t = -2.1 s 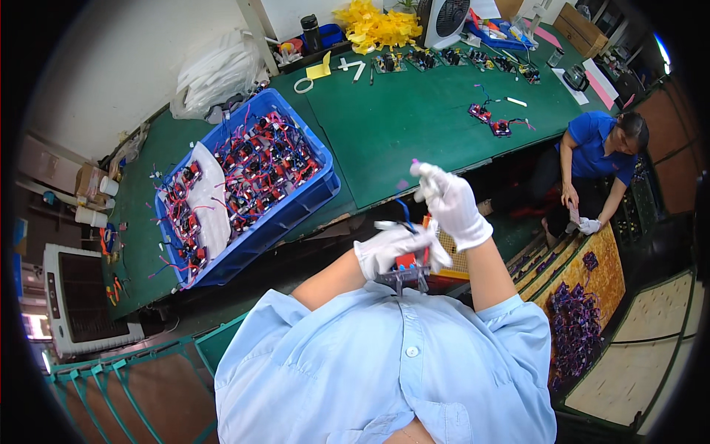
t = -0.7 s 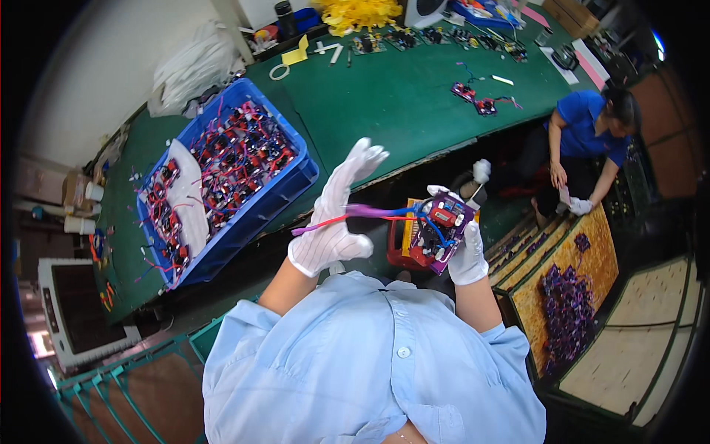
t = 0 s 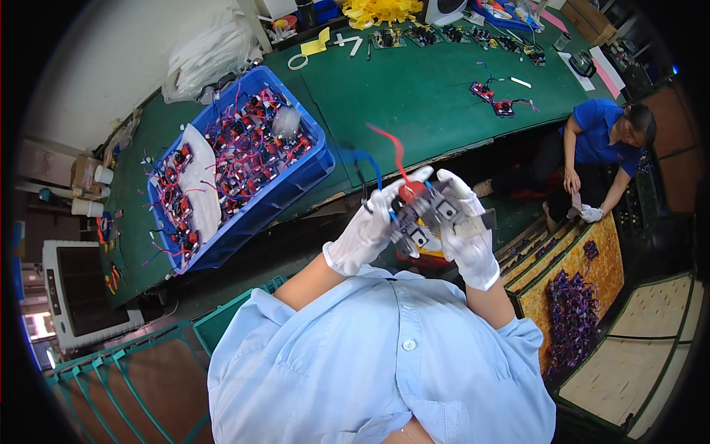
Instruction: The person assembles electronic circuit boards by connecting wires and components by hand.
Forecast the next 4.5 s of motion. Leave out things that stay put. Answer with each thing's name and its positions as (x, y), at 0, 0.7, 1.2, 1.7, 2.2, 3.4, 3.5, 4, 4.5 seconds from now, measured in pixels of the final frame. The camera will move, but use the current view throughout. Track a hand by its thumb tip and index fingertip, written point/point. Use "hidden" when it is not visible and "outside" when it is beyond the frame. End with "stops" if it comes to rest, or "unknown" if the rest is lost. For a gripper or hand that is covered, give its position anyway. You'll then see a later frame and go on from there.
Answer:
purple circuit board with wires: (423, 213) (428, 228) (423, 215) (429, 196) (429, 194) (328, 191) (310, 195) (257, 202) (196, 161)
flat metal blade with taped handle: (477, 224) (491, 223) (505, 210) (464, 235) (497, 215) (384, 184) (358, 179) (295, 190) (325, 183)
left hand: (391, 199)/(418, 186) (411, 211)/(413, 200) (384, 177)/(396, 203) (415, 206)/(409, 163) (402, 195)/(405, 170) (268, 202)/(313, 216) (269, 206)/(318, 220) (219, 196)/(250, 181) (192, 169)/(190, 154)
right hand: (439, 231)/(441, 176) (438, 226)/(452, 197) (458, 223)/(461, 192) (414, 238)/(454, 182) (465, 215)/(457, 184) (354, 207)/(346, 177) (332, 202)/(324, 176) (274, 212)/(275, 187) (304, 190)/(314, 180)

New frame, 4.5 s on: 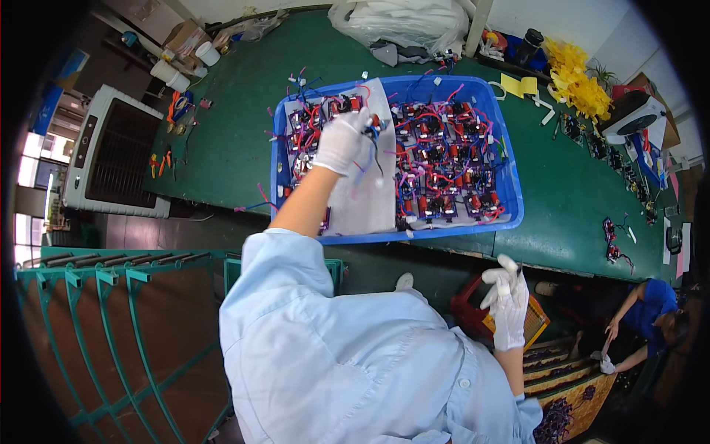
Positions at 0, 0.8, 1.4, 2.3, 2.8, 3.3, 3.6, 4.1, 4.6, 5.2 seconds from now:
purple circuit board with wires: (366, 125) (355, 143) (346, 133) hidden hidden hidden hidden hidden (391, 157) (391, 157)
purple circuit board with wires: hidden hidden hidden hidden (543, 407) (535, 399) (531, 401) (591, 405) (568, 356) (552, 349)
flat metal blade with taped handle: (517, 277) (524, 278) (516, 280) hidden hidden hidden (536, 408) (585, 422) (594, 352) (596, 339)
left hand: (356, 129)/(364, 113) (347, 149)/(341, 132) (337, 143)/(333, 139) (335, 140)/(330, 135) (325, 112)/(312, 101) (500, 228)/(503, 215) (538, 300)/(542, 292) (538, 408)/(591, 371) (549, 349)/(574, 316) (542, 338)/(553, 325)
right hand: (502, 275)/(500, 258) (510, 281)/(506, 270) (504, 281)/(500, 272) (505, 302)/(500, 290) (503, 390)/(500, 388) (541, 392)/(540, 391) (536, 401)/(537, 395) (582, 416)/(577, 408) (592, 349)/(589, 325) (574, 338)/(561, 321)

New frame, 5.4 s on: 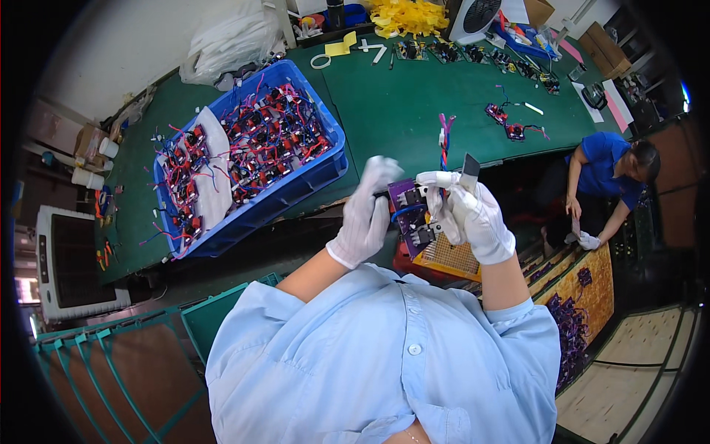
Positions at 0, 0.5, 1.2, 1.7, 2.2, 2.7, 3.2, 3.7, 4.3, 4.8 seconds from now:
purple circuit board with wires: (412, 216) (424, 205) (413, 172) (408, 220) (446, 266) (477, 261) (490, 268) (452, 247) (468, 207) (448, 209)
flat metal blade with taped handle: (467, 180) (489, 197) (467, 201) (427, 208) (462, 212) (506, 219) (484, 218) (463, 216) (550, 231) (534, 206)
left hand: (396, 202)/(397, 179) (403, 162)/(439, 175) (403, 182)/(412, 164) (418, 207)/(415, 225) (426, 176)/(453, 146) (456, 184)/(464, 159) (445, 228)/(433, 239) (451, 214)/(441, 200) (423, 167)/(432, 164) (427, 166)/(467, 194)
right hand: (454, 183)/(422, 178) (472, 203)/(440, 181) (442, 200)/(443, 172) (426, 208)/(423, 191) (444, 239)/(443, 237) (490, 228)/(475, 226) (487, 223)/(482, 233) (452, 209)/(443, 195) (515, 230)/(514, 204) (501, 201)/(499, 186)

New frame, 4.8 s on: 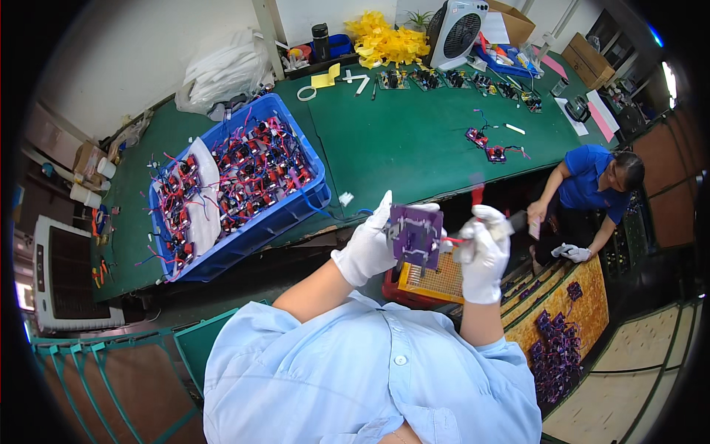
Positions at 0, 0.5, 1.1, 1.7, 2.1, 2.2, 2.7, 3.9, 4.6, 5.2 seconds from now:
purple circuit board with wires: (415, 235) (407, 283) (423, 234) (432, 238) (422, 250) (423, 251) (437, 242) (430, 258) (423, 260) (417, 257)
flat metal blade with taped handle: (506, 228) (431, 223) (458, 250) (468, 219) (457, 230) (458, 230) (466, 226) (469, 257) (485, 246) (486, 242)
left hand: (397, 195)/(437, 220) (425, 251)/(429, 261) (403, 212)/(413, 210) (360, 160)/(391, 206) (384, 194)/(375, 201) (387, 193)/(388, 183) (361, 174)/(376, 143) (413, 229)/(424, 232) (395, 236)/(408, 228) (387, 223)/(404, 216)
right hand: (472, 225)/(470, 211) (415, 227)/(409, 206) (414, 265)/(441, 200) (454, 242)/(435, 208) (445, 246)/(429, 222) (444, 244)/(428, 222) (449, 235)/(445, 214) (432, 255)/(451, 226) (454, 247)/(448, 230) (463, 241)/(453, 221)

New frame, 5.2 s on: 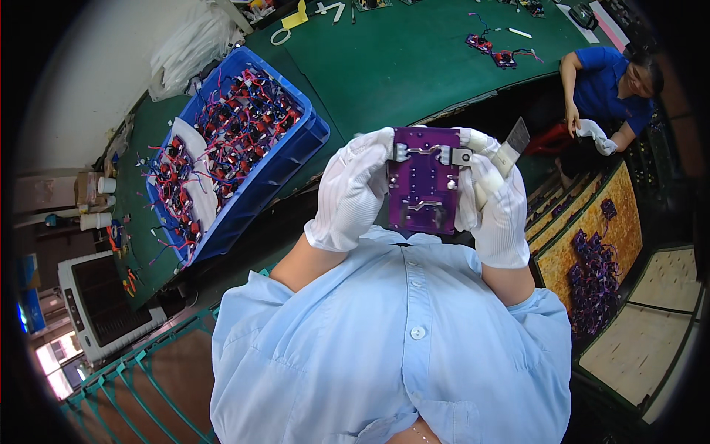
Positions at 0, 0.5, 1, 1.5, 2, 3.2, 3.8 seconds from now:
purple circuit board with wires: (425, 181) (412, 162) (449, 162) (435, 158) (409, 163) (267, 197) (273, 218)
flat metal blade with taped handle: (507, 153) (465, 204) (486, 185) (502, 170) (479, 161) (306, 203) (270, 188)
left hand: (379, 146)/(400, 134) (358, 133)/(387, 113) (387, 153)/(391, 109) (408, 161)/(388, 106) (312, 138)/(357, 114) (235, 200)/(271, 181) (250, 185)/(269, 192)
right hand: (478, 155)/(461, 131) (413, 217)/(441, 141) (474, 196)/(467, 150) (469, 178)/(455, 147) (475, 164)/(439, 144) (291, 216)/(288, 186) (273, 198)/(262, 164)

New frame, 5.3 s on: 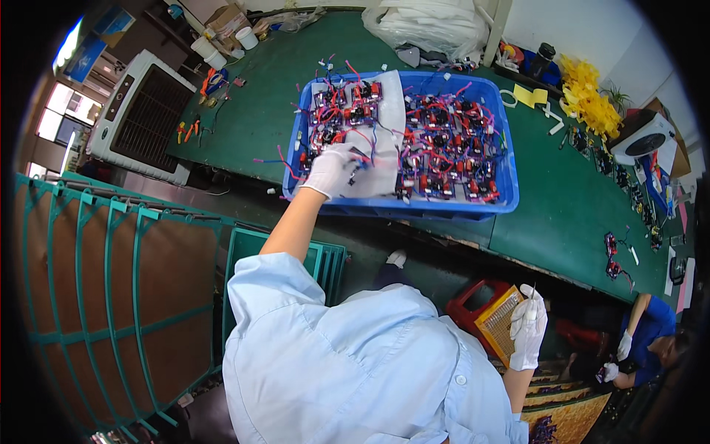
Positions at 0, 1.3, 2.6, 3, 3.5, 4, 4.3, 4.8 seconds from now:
purple circuit board with wires: (351, 159) (368, 147) (362, 144) hidden hidden hidden hidden hidden
purple circuit board with wires: hidden hidden hidden (523, 439) (523, 439) (517, 434) (545, 426) (562, 385)
flat metal blade with taped handle: (531, 295) hidden hidden hidden hidden hidden (531, 435) (568, 395)
left hand: (348, 164)/(353, 154) (356, 156)/(367, 152) (351, 151)/(366, 139) (312, 118)/(317, 104) (414, 103)/(423, 87) (513, 224)/(527, 215) (526, 342)/(542, 333) (542, 360)/(558, 318)
right hand: (532, 299)/(522, 287) (490, 219)/(481, 221) (467, 245)/(470, 239) (469, 336)/(468, 336) (501, 435)/(495, 434) (509, 430)/(508, 426) (532, 429)/(534, 420) (579, 387)/(578, 364)

